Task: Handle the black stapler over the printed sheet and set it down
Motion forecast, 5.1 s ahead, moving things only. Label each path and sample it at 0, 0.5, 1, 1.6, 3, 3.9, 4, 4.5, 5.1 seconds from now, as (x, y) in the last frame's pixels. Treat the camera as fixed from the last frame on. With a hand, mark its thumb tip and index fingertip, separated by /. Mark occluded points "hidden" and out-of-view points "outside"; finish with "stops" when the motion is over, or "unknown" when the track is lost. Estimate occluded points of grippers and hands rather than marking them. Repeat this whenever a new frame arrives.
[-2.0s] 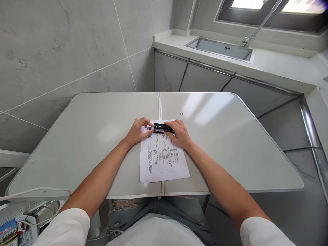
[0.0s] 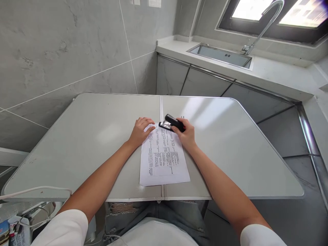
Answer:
black stapler: (173, 124) (185, 120) (183, 123) (178, 124) (175, 127) (174, 128) (174, 127) (172, 127) (185, 122)
left hand: (155, 127)/(154, 125) (151, 127)/(152, 126) (147, 124)/(149, 125) (149, 125)/(151, 125) stops
right hand: (174, 126)/(175, 121) (185, 121)/(187, 117) (182, 125)/(182, 120) (177, 125)/(173, 121) (175, 126)/(169, 124) (174, 126)/(168, 126) (174, 126)/(168, 127) (176, 128)/(167, 128) (189, 124)/(187, 120)

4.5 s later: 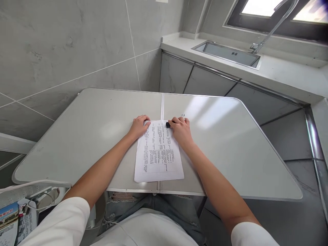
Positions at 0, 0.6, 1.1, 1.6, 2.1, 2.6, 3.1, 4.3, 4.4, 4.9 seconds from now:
black stapler: (172, 124) (185, 120) (147, 140) (177, 141) (180, 143) stops
printed paper sheets: (158, 150) (160, 151) (158, 150) (187, 151) stops
left hand: (149, 123)/(150, 123) (150, 123)/(150, 121) (126, 109)/(127, 115) (118, 105)/(122, 116) (123, 106)/(121, 118) (122, 106)/(123, 115) (128, 107)/(125, 101) (115, 103)/(124, 98) (119, 105)/(127, 101) (123, 108)/(128, 107)
right hand: (175, 126)/(167, 126) (188, 122)/(187, 118) (150, 144)/(148, 141) (176, 144)/(177, 141) (198, 120)/(205, 126) (211, 113)/(219, 122) (205, 114)/(214, 122) (204, 115)/(214, 122) stops

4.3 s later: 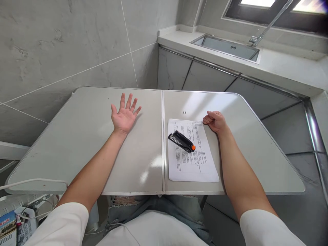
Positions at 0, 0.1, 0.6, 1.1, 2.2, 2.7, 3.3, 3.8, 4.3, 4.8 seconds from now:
black stapler: (182, 141) (182, 141) (182, 141) (182, 141) (182, 141) (182, 141) (179, 141) (163, 145) (133, 143) (120, 142)
printed paper sheets: (191, 150) (191, 150) (191, 150) (191, 150) (191, 150) (191, 149) (186, 149) (174, 153) (147, 156) (135, 155)
left hand: (113, 102)/(123, 97) (117, 104)/(125, 99) (122, 107)/(127, 106) (123, 107)/(127, 107) (120, 105)/(120, 117) (120, 105)/(119, 118) (122, 105)/(120, 117) (123, 105)/(121, 117) (112, 104)/(111, 116) (100, 103)/(102, 116)
right hand: (206, 112)/(216, 119) (206, 112)/(216, 119) (205, 113)/(215, 119) (204, 114)/(215, 119) (201, 117)/(214, 121) (193, 120)/(207, 123) (171, 141)/(174, 140) (158, 149)/(158, 147) (127, 148)/(130, 145) (115, 146)/(120, 143)

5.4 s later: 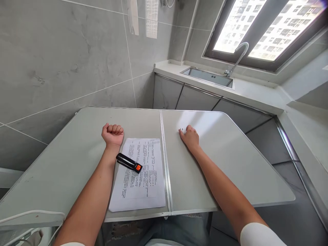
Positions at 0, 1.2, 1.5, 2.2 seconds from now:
small staple strips: (181, 130) (140, 130) stops
right hand: (180, 130)/(184, 131) (141, 130)/(144, 133) (138, 132)/(143, 134) (154, 137)/(160, 143)

